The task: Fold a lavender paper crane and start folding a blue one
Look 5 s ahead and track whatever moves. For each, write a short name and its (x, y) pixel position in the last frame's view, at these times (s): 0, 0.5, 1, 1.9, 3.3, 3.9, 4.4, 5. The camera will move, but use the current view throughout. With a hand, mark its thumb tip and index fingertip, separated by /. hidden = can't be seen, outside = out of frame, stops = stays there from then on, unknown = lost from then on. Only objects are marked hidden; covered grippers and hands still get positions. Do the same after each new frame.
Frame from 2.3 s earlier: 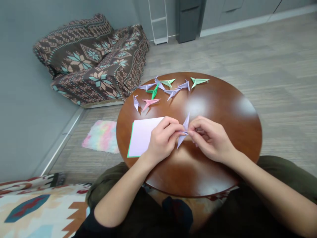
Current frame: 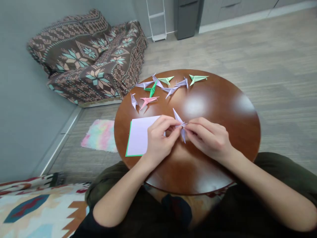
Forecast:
lavender paper crane: (182, 126) (184, 118) (182, 118) (185, 123) (180, 121) (184, 122) (177, 118) (180, 119)
left hand: (181, 127)/(182, 127) (182, 126)/(177, 124) (182, 126)/(177, 120) (181, 125)/(180, 124) (182, 127)/(177, 124) (181, 125)/(181, 127) (182, 123)/(178, 122) (184, 126)/(182, 126)
right hand: (188, 130)/(184, 132) (189, 122)/(190, 119) (182, 127)/(189, 124) (184, 129)/(188, 126) (185, 129)/(186, 132) (184, 129)/(186, 134) (184, 125)/(192, 124) (182, 128)/(185, 124)

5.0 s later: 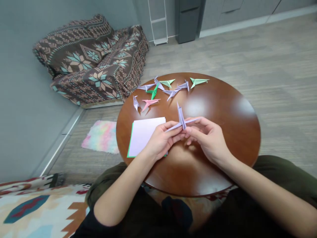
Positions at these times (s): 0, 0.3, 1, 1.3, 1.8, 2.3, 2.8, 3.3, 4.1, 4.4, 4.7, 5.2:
lavender paper crane: (182, 121) (183, 121) (184, 121) (184, 121) (184, 121) (185, 125) (183, 127) (183, 126) (183, 127) (183, 127) (183, 128) (181, 125)
left hand: (185, 127)/(184, 127) (186, 128)/(184, 130) (188, 135)/(184, 125) (187, 132)/(184, 127) (187, 129)/(177, 124) (187, 136)/(180, 129) (186, 138)/(180, 134) (187, 137)/(181, 129) (186, 133)/(183, 124) (185, 132)/(182, 126) (184, 129)/(180, 129) (181, 127)/(183, 124)
right hand: (184, 129)/(187, 126) (185, 130)/(188, 131) (185, 129)/(188, 128) (185, 132)/(187, 128) (185, 130)/(188, 129) (185, 134)/(192, 132) (186, 136)/(186, 137) (184, 135)/(186, 131) (186, 129)/(188, 129) (183, 137)/(185, 126) (183, 133)/(188, 132) (185, 131)/(187, 127)

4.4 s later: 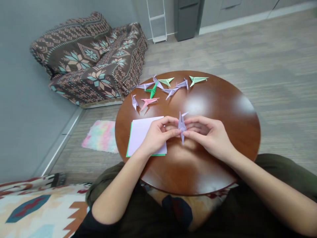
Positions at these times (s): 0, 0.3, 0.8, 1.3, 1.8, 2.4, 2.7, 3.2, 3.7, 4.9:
lavender paper crane: (182, 126) (181, 128) (179, 124) (179, 126) (179, 127) (171, 127) (150, 115) (157, 107) (163, 108) (157, 104)
left hand: (184, 132)/(180, 126) (182, 128)/(179, 128) (179, 126)/(182, 123) (180, 128)/(184, 124) (180, 127)/(182, 124) (172, 129)/(169, 126) (150, 119)/(148, 116) (156, 110)/(158, 108) (147, 110)/(155, 105) (157, 103)/(159, 104)
right hand: (181, 137)/(184, 126) (181, 132)/(186, 131) (184, 131)/(185, 127) (185, 130)/(185, 129) (185, 131)/(186, 131) (181, 128)/(182, 129) (179, 121)/(180, 125) stops

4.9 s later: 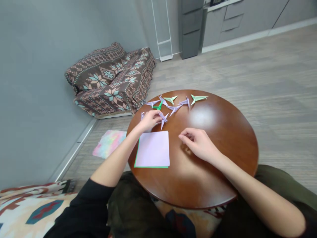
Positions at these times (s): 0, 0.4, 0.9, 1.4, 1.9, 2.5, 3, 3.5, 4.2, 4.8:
stack of colored origami paper: (153, 149) (153, 149) (153, 149) (153, 149) (153, 149) (169, 157) (170, 160) (171, 161) (171, 162) (169, 156)
left hand: (163, 119)/(165, 119) (165, 117)/(165, 117) (164, 113)/(165, 113) (164, 114)/(165, 113) (159, 147)/(162, 136) (177, 161)/(179, 136) (171, 147)/(175, 139) (176, 150)/(176, 139) (181, 179)/(182, 149) (190, 170)/(182, 141)
right hand: (180, 136)/(181, 142) (179, 137)/(181, 143) (179, 137)/(181, 142) (179, 137)/(181, 142) (179, 137)/(181, 143) (177, 145)/(175, 135) (179, 141)/(180, 136) (179, 140)/(180, 135) unknown

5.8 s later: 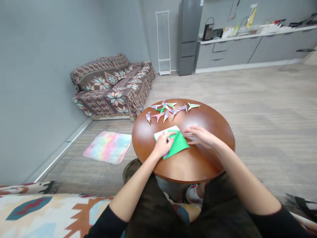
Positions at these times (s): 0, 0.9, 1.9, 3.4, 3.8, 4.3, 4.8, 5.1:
stack of colored origami paper: (172, 141) (169, 141) (169, 140) (150, 138) stops
light blue paper sheet: hidden hidden (179, 138) (189, 127) (191, 133) (189, 128) (185, 132) (184, 132)
left hand: (173, 139)/(177, 134) (179, 141)/(179, 140) (173, 139)/(175, 138) (176, 138)/(176, 131) (181, 139)/(185, 131) (176, 128)/(175, 127) (181, 133)/(179, 127) (182, 137)/(180, 127)
right hand: (186, 130)/(186, 132) (176, 135)/(181, 139) (178, 137)/(178, 141) (198, 139)/(201, 144) (196, 130)/(197, 132) (196, 125)/(194, 125) (192, 136)/(186, 122) (182, 146)/(182, 126)

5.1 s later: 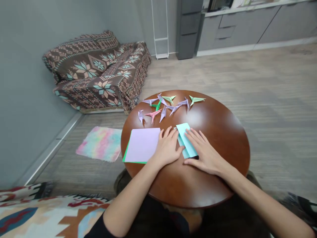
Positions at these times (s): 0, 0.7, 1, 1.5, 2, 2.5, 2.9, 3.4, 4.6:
right hand: (184, 160)/(184, 133) (192, 144)/(186, 132) (189, 146)/(185, 133) (188, 147)/(185, 133) (187, 147)/(184, 134) (187, 148)/(184, 135) (187, 148)/(184, 135) (184, 130)/(188, 124) (183, 134)/(187, 122)

